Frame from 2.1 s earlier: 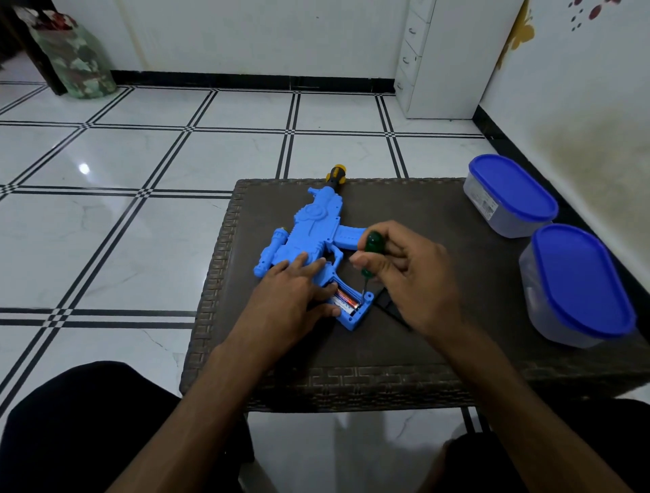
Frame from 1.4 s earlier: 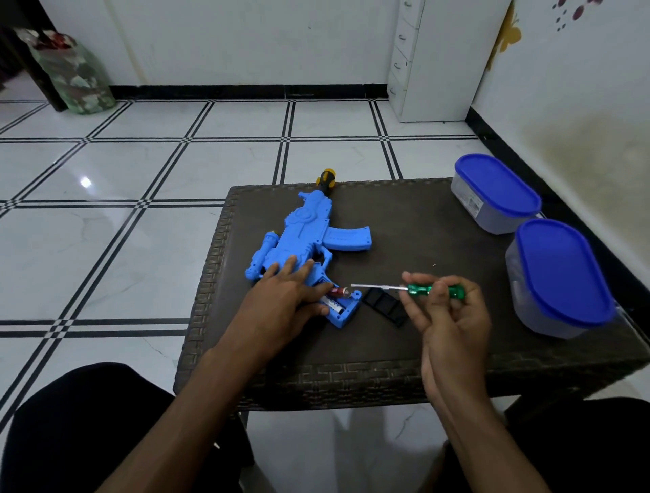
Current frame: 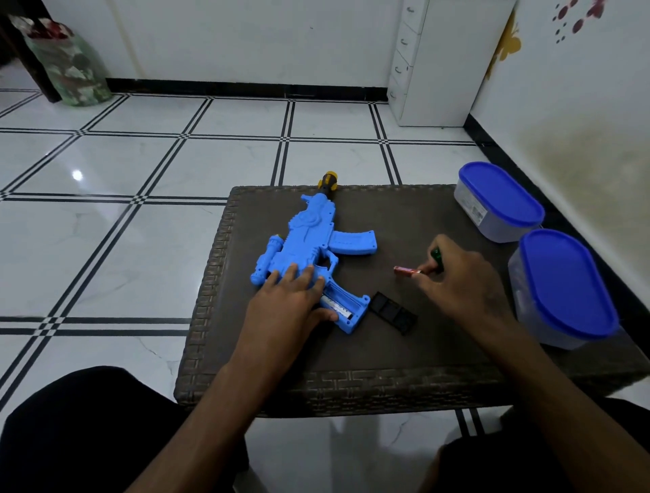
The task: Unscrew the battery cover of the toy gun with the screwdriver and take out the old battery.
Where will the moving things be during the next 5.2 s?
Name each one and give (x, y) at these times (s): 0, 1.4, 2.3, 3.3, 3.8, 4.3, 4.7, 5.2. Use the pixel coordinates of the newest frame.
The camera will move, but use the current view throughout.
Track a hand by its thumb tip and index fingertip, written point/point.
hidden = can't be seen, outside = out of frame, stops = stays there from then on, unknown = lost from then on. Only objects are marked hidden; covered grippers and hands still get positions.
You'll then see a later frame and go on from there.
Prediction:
green-handled screwdriver: (437, 256) (376, 282) (378, 275) (396, 268) (353, 273) (352, 284) (440, 250) (437, 259)
red battery: (406, 271) hidden hidden hidden hidden hidden (405, 285) (405, 285)
white battery: (336, 307) (336, 307) (336, 307) (336, 307) (336, 307) (339, 298) (413, 262) (409, 275)
left hand: (338, 305)/(327, 266) (342, 309)/(342, 290) (339, 309)/(344, 291) (337, 311)/(334, 270) (335, 309)/(329, 273) (337, 306)/(335, 276) (329, 304)/(294, 251) (305, 298)/(284, 248)
right hand: (413, 276)/(425, 261) (375, 264)/(374, 260) (376, 257)/(376, 254) (366, 274)/(383, 268) (348, 316)/(353, 284) (331, 303)/(351, 294) (417, 266)/(427, 261) (419, 266)/(425, 264)

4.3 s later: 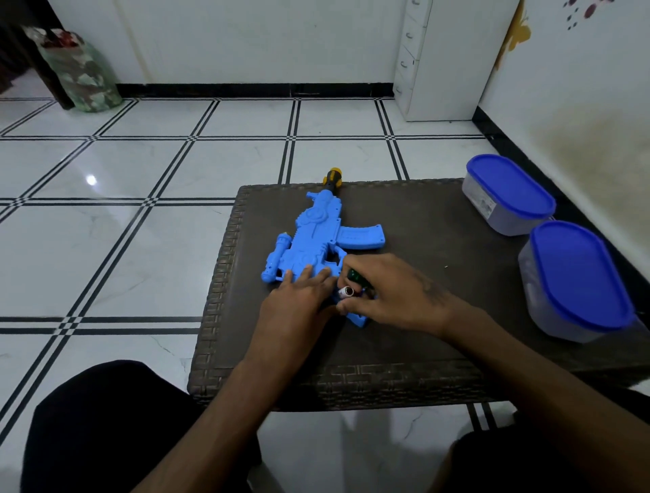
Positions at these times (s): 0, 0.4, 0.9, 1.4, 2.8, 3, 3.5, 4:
blue toy gun: (314, 240) (314, 240) (314, 237) (313, 205) (302, 239) stops
green-handled screwdriver: (360, 280) (447, 244) (445, 254) (406, 235) (369, 253) (364, 252) (354, 253) (339, 243)
white battery: (346, 293) (420, 257) (417, 270) hidden hidden (421, 273) stops
left hand: (345, 301)/(342, 272) (337, 299)/(301, 248) (313, 294)/(292, 245) (288, 280)/(291, 223) (330, 289)/(279, 237) (327, 291)/(278, 240) (320, 287)/(282, 240) (324, 292)/(315, 266)
right hand: (339, 299)/(359, 289) (425, 260)/(434, 255) (427, 261)/(433, 258) (392, 246)/(387, 236) (360, 237)/(375, 234) (352, 236)/(369, 236) (336, 240)/(356, 240) (327, 230)/(334, 229)

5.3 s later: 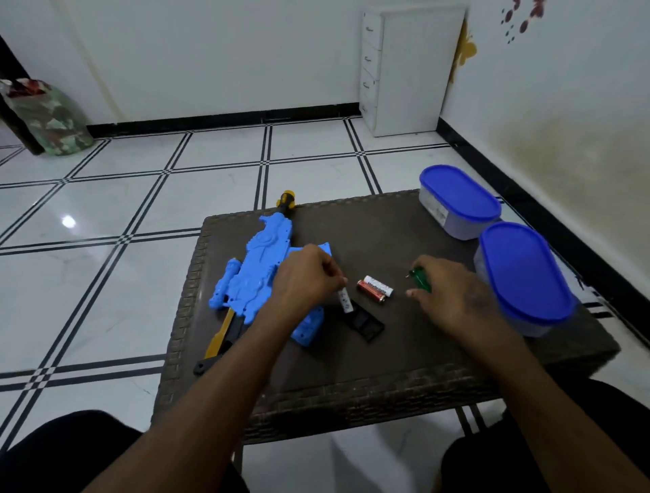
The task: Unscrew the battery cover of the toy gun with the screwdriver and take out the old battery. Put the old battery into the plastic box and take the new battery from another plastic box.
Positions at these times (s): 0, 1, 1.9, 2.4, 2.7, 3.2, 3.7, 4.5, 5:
green-handled screwdriver: (421, 281) (442, 322) stops
clear plastic box: (451, 217) (447, 200) (407, 242) (403, 250) (403, 248) (418, 224) (421, 237) (422, 228) (414, 222)
blue oval lid: (460, 193) (461, 184) (408, 217) (403, 219) (403, 220) (418, 208) (418, 210) (418, 196) (329, 191)
left hand: (343, 278)/(341, 280) (358, 273)/(345, 278) (371, 227)/(365, 225) (371, 249)/(385, 236) (343, 240)/(361, 227) (396, 225)/(374, 182) (425, 235)/(385, 218) (430, 222)/(392, 223) (347, 197)/(339, 219)
right hand: (407, 291)/(413, 267) (417, 217)/(430, 203) (436, 209)/(424, 200) (400, 232)/(417, 210) (410, 235)/(425, 219) (442, 191)/(413, 192) (442, 193)/(464, 199) (439, 163)/(446, 185) (411, 197)/(407, 197)

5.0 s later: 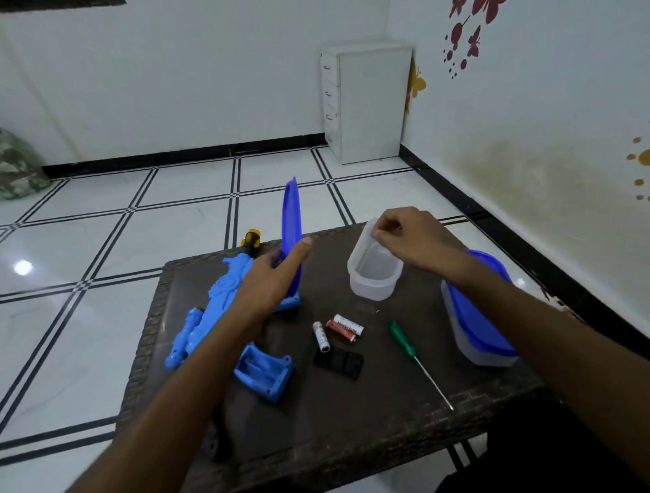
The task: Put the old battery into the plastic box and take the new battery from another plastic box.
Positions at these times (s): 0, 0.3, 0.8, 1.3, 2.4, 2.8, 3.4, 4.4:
red battery: (341, 330) (341, 330) (329, 328) (371, 251) hidden hidden hidden hidden
white battery: (348, 324) (348, 324) (340, 317) (382, 244) hidden hidden hidden hidden
white battery: (321, 336) (321, 336) (321, 336) (321, 336) (330, 297) hidden hidden hidden
clear plastic box: (376, 262) (363, 266) (363, 266) (363, 266) (363, 266) (363, 266) (395, 272) (388, 276)
blue oval lid: (291, 232) (233, 258) (260, 257) (269, 269) (270, 259) (328, 249) (382, 242) (385, 244)
left hand: (309, 238)/(304, 258) (254, 286)/(218, 283) (278, 287)/(237, 285) (285, 298)/(241, 280) (283, 287)/(242, 276) (341, 276)/(293, 244) (401, 266)/(351, 240) (408, 269)/(367, 263)
right hand: (375, 231)/(371, 231) (342, 324)/(334, 303) (338, 336)/(333, 320) (372, 260)/(380, 240) (335, 300)/(334, 296) (381, 248)/(386, 240) (408, 219)/(399, 212) (401, 225)/(397, 226)

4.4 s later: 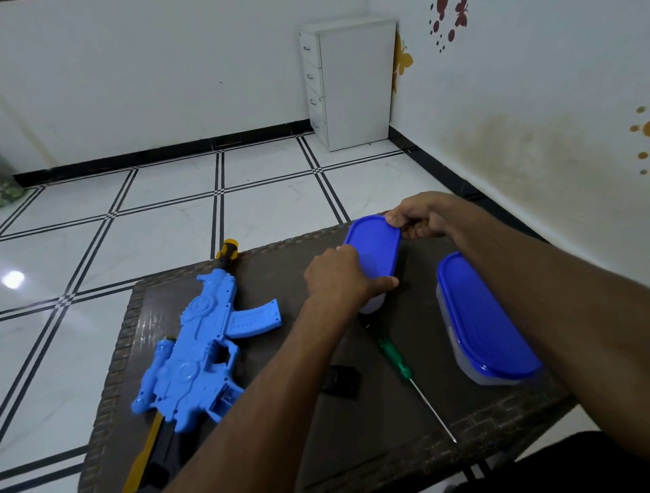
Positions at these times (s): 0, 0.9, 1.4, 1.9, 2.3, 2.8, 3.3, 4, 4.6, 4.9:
clear plastic box: (374, 293) (361, 292) (364, 291) (378, 285) (391, 271) stops
blue oval lid: (372, 248) (362, 258) (362, 259) (376, 252) (389, 238) (397, 256) stops
clear plastic box: (474, 351) (474, 351) (474, 351) (474, 351) (474, 351) (474, 351) (474, 351) (474, 351) (474, 351) (491, 363)
left hand: (397, 277)/(352, 273) (335, 270)/(336, 277) (338, 265)/(342, 278) (362, 271)/(355, 275) (374, 263)/(369, 263) (333, 280)/(331, 287) (240, 368)/(247, 360) (459, 351)/(452, 346) (416, 342)/(421, 342) (409, 336)/(414, 333)
right hand: (389, 224)/(384, 225) (344, 225)/(356, 226) (354, 209)/(371, 205) (395, 270)/(384, 231) (405, 252)/(403, 211) (394, 237)/(382, 217) (343, 334)/(339, 321) (481, 267)/(480, 249) (521, 319)/(429, 297) (546, 329)/(437, 297)

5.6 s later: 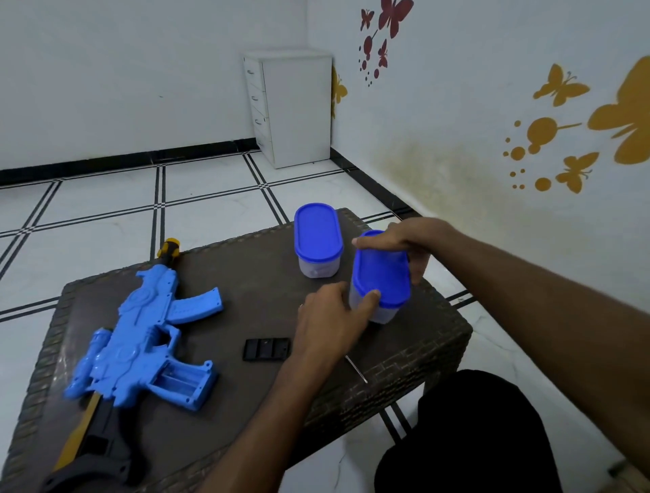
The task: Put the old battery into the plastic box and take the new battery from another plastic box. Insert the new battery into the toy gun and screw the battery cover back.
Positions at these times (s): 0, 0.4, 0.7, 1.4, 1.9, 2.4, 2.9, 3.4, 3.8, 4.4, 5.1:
clear plastic box: (376, 304) (378, 301) (379, 314) (390, 305) (379, 300) stops
blue oval lid: (382, 268) (380, 269) (377, 266) (382, 269) (323, 252) (313, 227) stops
black, white and copper battery: hidden hidden hidden hidden (377, 294) (370, 287) (373, 267) (236, 318) (178, 375) stops
left hand: (378, 289)/(353, 308) (407, 301)/(357, 266) (399, 297)/(363, 285) (400, 300)/(361, 263) (311, 235)/(318, 273) (288, 227)/(298, 237) (280, 239)/(283, 247) (157, 345)/(158, 331) (148, 376)/(138, 338) stops
right hand: (354, 246)/(399, 250) (377, 264)/(405, 251) (374, 257)/(402, 242) (400, 216)/(408, 246) (390, 248)/(391, 256) (370, 287)/(371, 269) (381, 268)/(379, 255) (242, 320)/(240, 314) (190, 379)/(188, 371) (179, 386)/(194, 352) (187, 381)/(188, 369)

